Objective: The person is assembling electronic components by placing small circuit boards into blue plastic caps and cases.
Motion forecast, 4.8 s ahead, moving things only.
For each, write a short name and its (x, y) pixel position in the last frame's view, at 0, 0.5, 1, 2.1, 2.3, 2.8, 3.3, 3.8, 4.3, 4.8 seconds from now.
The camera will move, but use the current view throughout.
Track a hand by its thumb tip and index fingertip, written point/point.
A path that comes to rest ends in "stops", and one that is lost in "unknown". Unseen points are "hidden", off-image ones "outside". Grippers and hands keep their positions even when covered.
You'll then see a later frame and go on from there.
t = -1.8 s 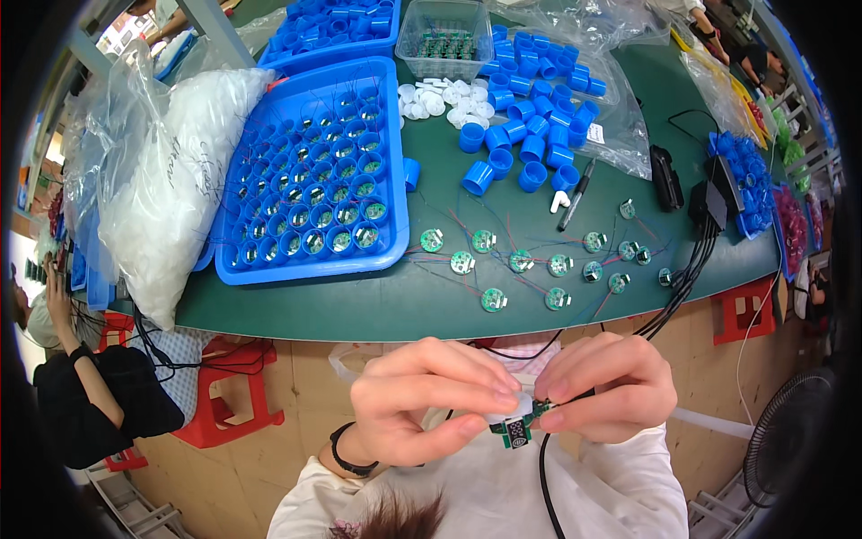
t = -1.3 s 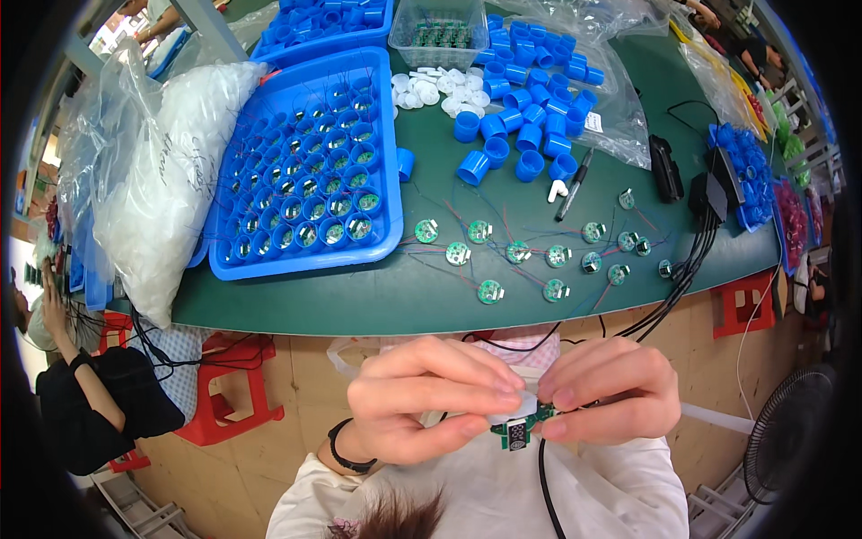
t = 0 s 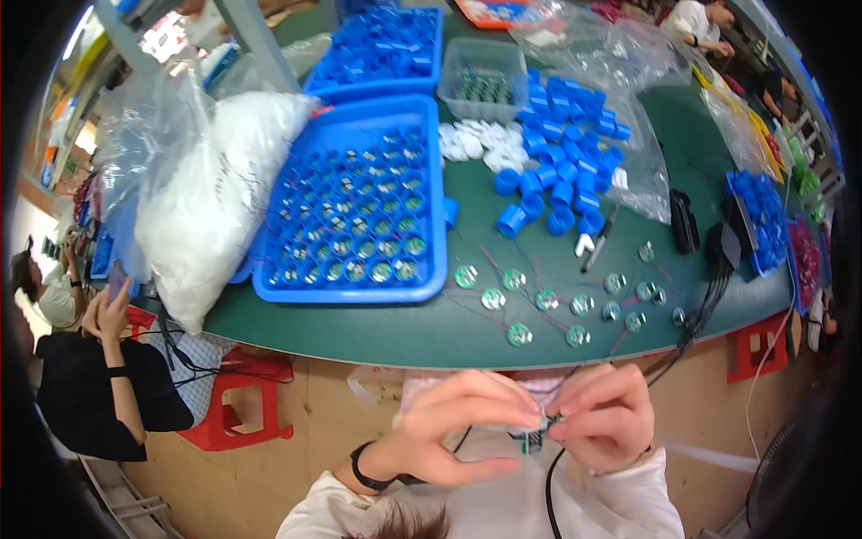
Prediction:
round green circuit board: (529, 438) (528, 425) (517, 419) (518, 393) (515, 400) (529, 407) (532, 415) (538, 409) (444, 359) (394, 326)
round green circuit board: (554, 420) hidden hidden hidden hidden hidden hidden hidden (611, 353) (663, 363)
left hand: (515, 448)/(530, 423) (511, 420)/(515, 394) (512, 413)/(513, 400) (508, 400)/(508, 385) (507, 399)/(510, 389) (513, 402)/(514, 396) (523, 410)/(520, 405) (528, 407)/(522, 399) (467, 347)/(444, 331) (410, 326)/(390, 312)
right hand: (537, 434)/(546, 429) (539, 412)/(542, 399) (533, 399)/(537, 397) (542, 365)/(546, 346) (539, 368)/(540, 356) (552, 373)/(550, 365) (557, 376)/(560, 365) (554, 371)/(567, 356) (589, 347)/(608, 332) (643, 358)/(660, 342)

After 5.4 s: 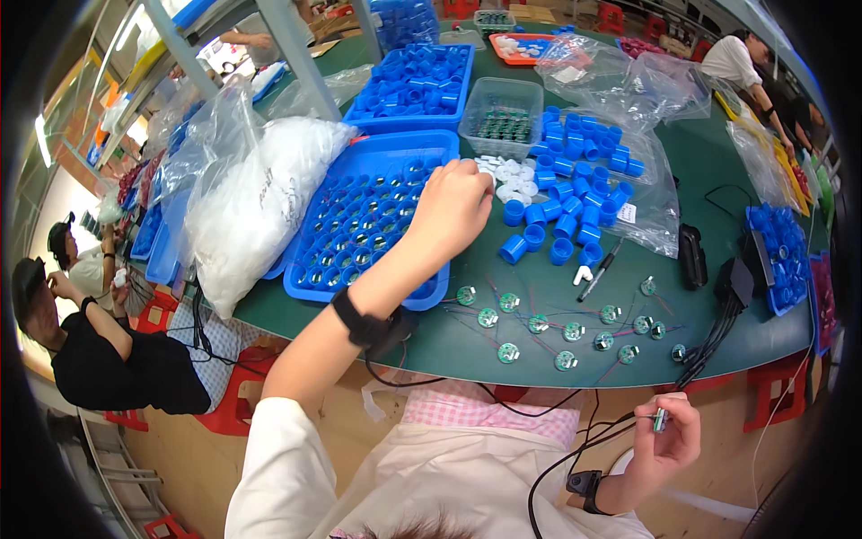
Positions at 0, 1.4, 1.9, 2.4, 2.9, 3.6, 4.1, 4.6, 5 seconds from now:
round green circuit board: (660, 419) (575, 459) (561, 461) (562, 460) (556, 475) (545, 460) (548, 461) (547, 466) (555, 453)
white plastic disc: hidden (561, 423) (561, 444) (565, 442) (554, 441) (551, 434) (557, 439) (556, 451) (590, 442)
left hand: (483, 198)/(486, 190) (534, 424)/(562, 401) (536, 455)/(557, 436) (540, 452)/(560, 437) (531, 440)/(553, 425) (528, 444)/(549, 402) (535, 445)/(547, 427) (530, 454)/(546, 444) (531, 477)/(550, 425)
right hand: (640, 417)/(661, 398) (565, 453)/(593, 440) (556, 451)/(578, 446) (554, 447)/(578, 451) (547, 469)/(574, 464) (539, 460)/(564, 450) (536, 455)/(561, 449) (537, 455)/(562, 451) (553, 440)/(569, 430)

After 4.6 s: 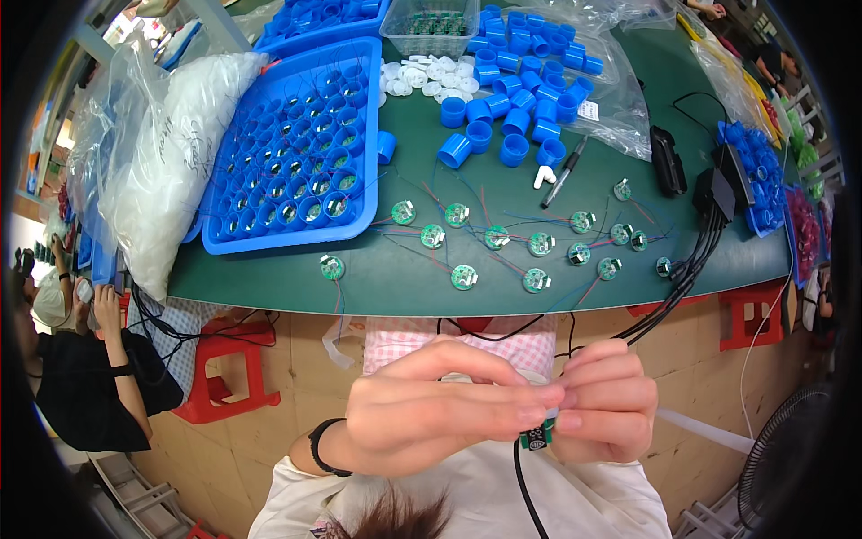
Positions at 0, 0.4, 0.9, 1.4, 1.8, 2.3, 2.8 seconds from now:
round green circuit board: (536, 434) (546, 415) (641, 384) (634, 348) (557, 328) (431, 290) (419, 267)
white plastic disc: (545, 412) (588, 393) (628, 372) (623, 339) (545, 326) hidden hidden
white earbud: hidden hidden hidden hidden (428, 162) (412, 180) (412, 180)
left hand: (512, 420)/(532, 407) (517, 455)/(533, 382) unknown
right hand: (521, 416)/(555, 413) (538, 391)/(559, 382) (628, 378)/(652, 355) (622, 338)/(644, 329) (563, 333)/(575, 311) (442, 296)/(442, 281) (430, 268)/(425, 258)

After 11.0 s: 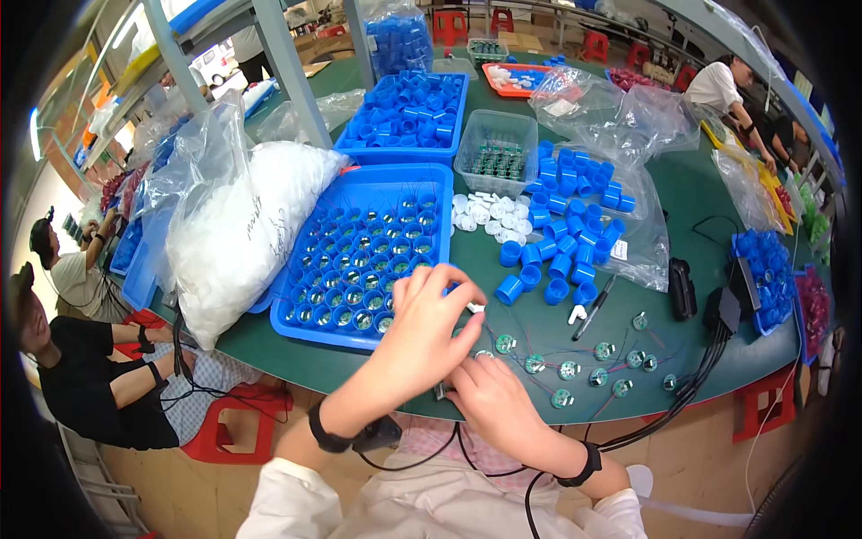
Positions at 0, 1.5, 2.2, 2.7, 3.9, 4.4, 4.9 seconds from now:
round green circuit board: (442, 391) (531, 432) (524, 431) (533, 426) hidden hidden hidden
blue plastic cap: (508, 290) (498, 416) (501, 418) (508, 414) (534, 456) stops
left hand: (475, 320)/(477, 304) (501, 426)/(519, 392) (513, 441)/(510, 398) (522, 439)/(521, 394) (538, 483)/(552, 438) (532, 475)/(550, 432) (540, 465)/(545, 429)
right hand: (461, 392)/(461, 382) (538, 432)/(543, 413) (526, 425)/(530, 407) (526, 419)/(538, 408) (551, 436)/(532, 435) (574, 438)/(539, 436) (561, 432)/(531, 439)

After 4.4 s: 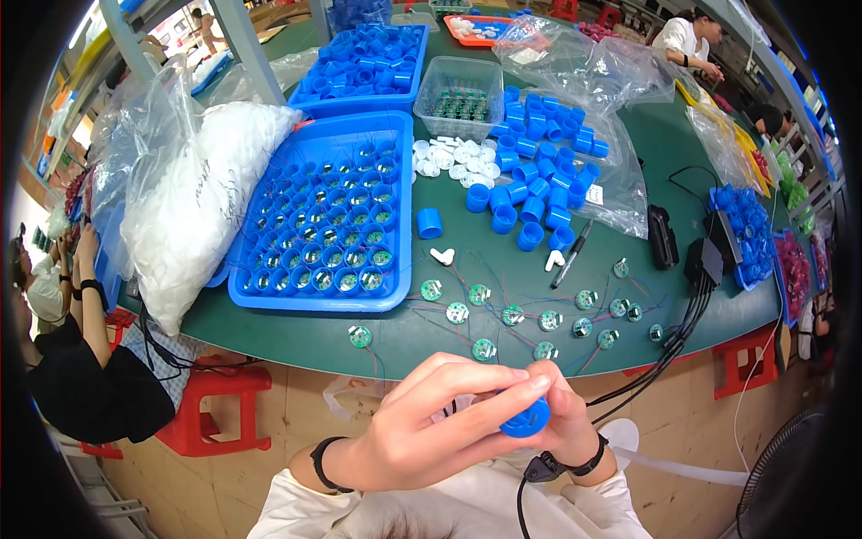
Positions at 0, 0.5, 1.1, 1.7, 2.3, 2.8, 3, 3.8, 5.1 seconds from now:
round green circuit board: (360, 336) (360, 336) (360, 336) (360, 336) (360, 336) (360, 336) (360, 336) (379, 347) (567, 378)
blue plastic cap: (524, 414) (525, 415) (500, 424) (497, 424) (466, 383) (307, 291) (312, 263) (318, 273) (318, 273)
blue plastic cap: (428, 222) (428, 222) (428, 222) (428, 222) (428, 222) (428, 222) (428, 222) (428, 222) (487, 355)
left hand: (522, 438)/(540, 388) (529, 426)/(532, 385) (518, 439)/(499, 398) (516, 431)/(492, 394) (485, 393)/(460, 355) (318, 309)/(307, 277) (308, 285)/(298, 243) (346, 301)/(348, 278) (464, 408)/(494, 317)
right hand: (564, 393)/(525, 393) (549, 387)/(516, 397) (534, 407)/(489, 414) (539, 398)/(488, 410) (496, 362)/(461, 371) (457, 403)/(443, 378) (435, 392)/(430, 376) (405, 374)/(388, 344) (544, 399)/(583, 360)

